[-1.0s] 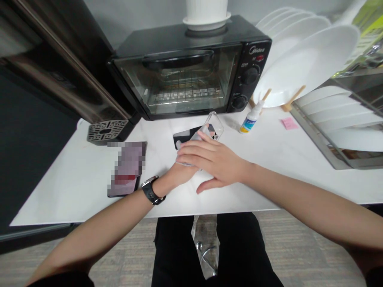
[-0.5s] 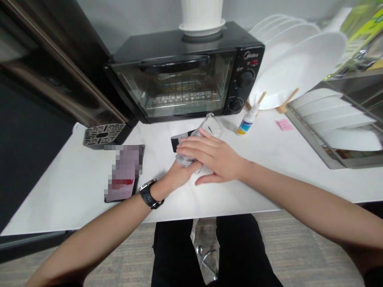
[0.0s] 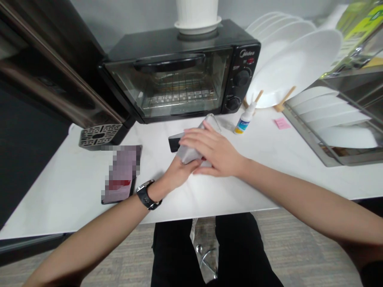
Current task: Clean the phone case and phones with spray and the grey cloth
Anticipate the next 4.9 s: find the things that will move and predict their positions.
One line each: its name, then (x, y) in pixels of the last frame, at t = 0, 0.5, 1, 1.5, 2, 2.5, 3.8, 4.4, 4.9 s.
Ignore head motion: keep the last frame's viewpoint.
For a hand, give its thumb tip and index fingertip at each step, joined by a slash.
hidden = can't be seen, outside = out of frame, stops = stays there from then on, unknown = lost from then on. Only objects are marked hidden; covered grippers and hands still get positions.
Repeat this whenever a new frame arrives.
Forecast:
clear phone case: (200, 137) (193, 121) (186, 138) (195, 150) (196, 161) (197, 164) stops
grey cloth: (191, 150) (206, 131) (200, 145) (212, 125) (204, 136) (211, 141) (208, 139) stops
left hand: (206, 156)/(202, 152) (192, 141)/(191, 133) (198, 141)/(198, 122) (205, 148)/(212, 155) (195, 137)/(207, 163) (197, 135)/(205, 164) (197, 134)/(216, 163) stops
right hand: (191, 176)/(179, 145) (208, 130)/(203, 133) (203, 140)/(211, 149) (212, 129)/(214, 139) (207, 127)/(204, 132) (201, 129)/(211, 140) (200, 130)/(214, 141) (200, 130)/(206, 138) (200, 130)/(212, 139)

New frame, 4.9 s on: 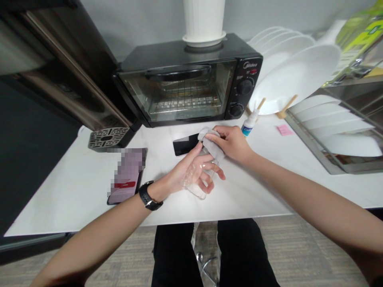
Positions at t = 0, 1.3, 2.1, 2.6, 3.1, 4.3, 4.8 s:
clear phone case: (199, 169) (203, 167) (203, 168) (207, 168) (205, 167) (219, 167) (249, 186)
grey cloth: (211, 143) (208, 142) (212, 144) (212, 147) (210, 147) (211, 139) (217, 132)
left hand: (203, 139)/(221, 167) (203, 139)/(217, 167) (201, 139)/(223, 167) (201, 140)/(222, 167) (200, 139)/(221, 168) (201, 137)/(218, 158) (205, 163)/(204, 157)
right hand: (204, 135)/(216, 144) (205, 133)/(207, 142) (203, 134)/(211, 142) (203, 134)/(214, 145) (202, 138)/(206, 145) (209, 126)/(219, 141) (209, 117)/(201, 131)

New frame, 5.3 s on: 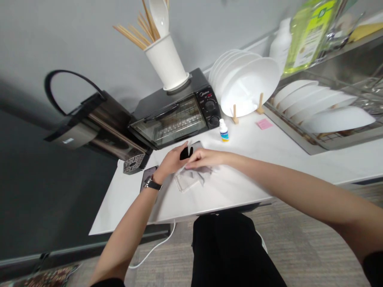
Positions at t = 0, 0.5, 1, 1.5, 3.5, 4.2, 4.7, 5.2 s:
grey cloth: (199, 151) (198, 159) (197, 157) hidden (199, 152) (201, 150) (191, 145) (178, 168)
pink phone with black screen: (189, 151) (174, 162) (178, 162) (189, 155) (172, 150) (181, 153) (185, 156) (188, 155)
left hand: (193, 159)/(191, 143) (175, 160)/(170, 152) (170, 157)/(182, 156) (184, 148)/(197, 146) (169, 146)/(176, 140) (178, 149)/(186, 142) (173, 148)/(189, 146) (179, 152)/(186, 143)

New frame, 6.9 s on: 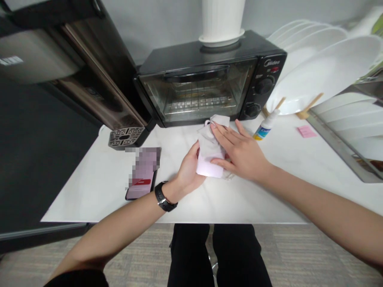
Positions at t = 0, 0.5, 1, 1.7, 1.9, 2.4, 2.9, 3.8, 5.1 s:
grey cloth: (214, 137) (202, 162) (204, 142) (212, 132) (208, 136) (212, 135) (206, 138) (212, 127) (206, 140)
pink phone with black screen: (211, 154) (200, 141) (213, 150) (208, 150) (214, 154) (203, 142) (214, 153) (210, 151) (212, 151)
left hand: (203, 140)/(218, 135) (190, 133)/(211, 131) (203, 144)/(217, 138) (198, 138)/(212, 134) (204, 143)/(220, 139) (190, 135)/(206, 130) (205, 143)/(218, 135) (202, 137)/(220, 137) (203, 140)/(219, 136)
right hand: (209, 165)/(208, 127) (208, 183)/(195, 165) (207, 185)/(197, 150) (213, 159)/(208, 134) (209, 171)/(201, 139) (215, 157)/(205, 140) (209, 171)/(199, 147) (214, 157)/(206, 135) (211, 167)/(196, 148)

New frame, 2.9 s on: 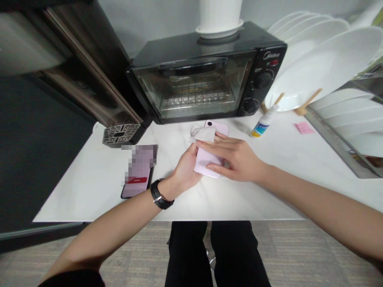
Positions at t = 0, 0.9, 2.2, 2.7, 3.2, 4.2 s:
grey cloth: (203, 135) (209, 123) (203, 137) (211, 128) (201, 136) (200, 137)
pink phone with black screen: (211, 150) (208, 148) (209, 148) (203, 139) (207, 145) hidden
left hand: (202, 140)/(216, 131) (199, 134)/(217, 134) (200, 137)/(216, 133) (191, 130)/(208, 126) (197, 137)/(213, 132) unknown
right hand: (206, 168)/(196, 144) (211, 153)/(203, 131) (208, 164)/(193, 145) (217, 146)/(208, 139) (211, 162)/(195, 145) (209, 165)/(194, 141)

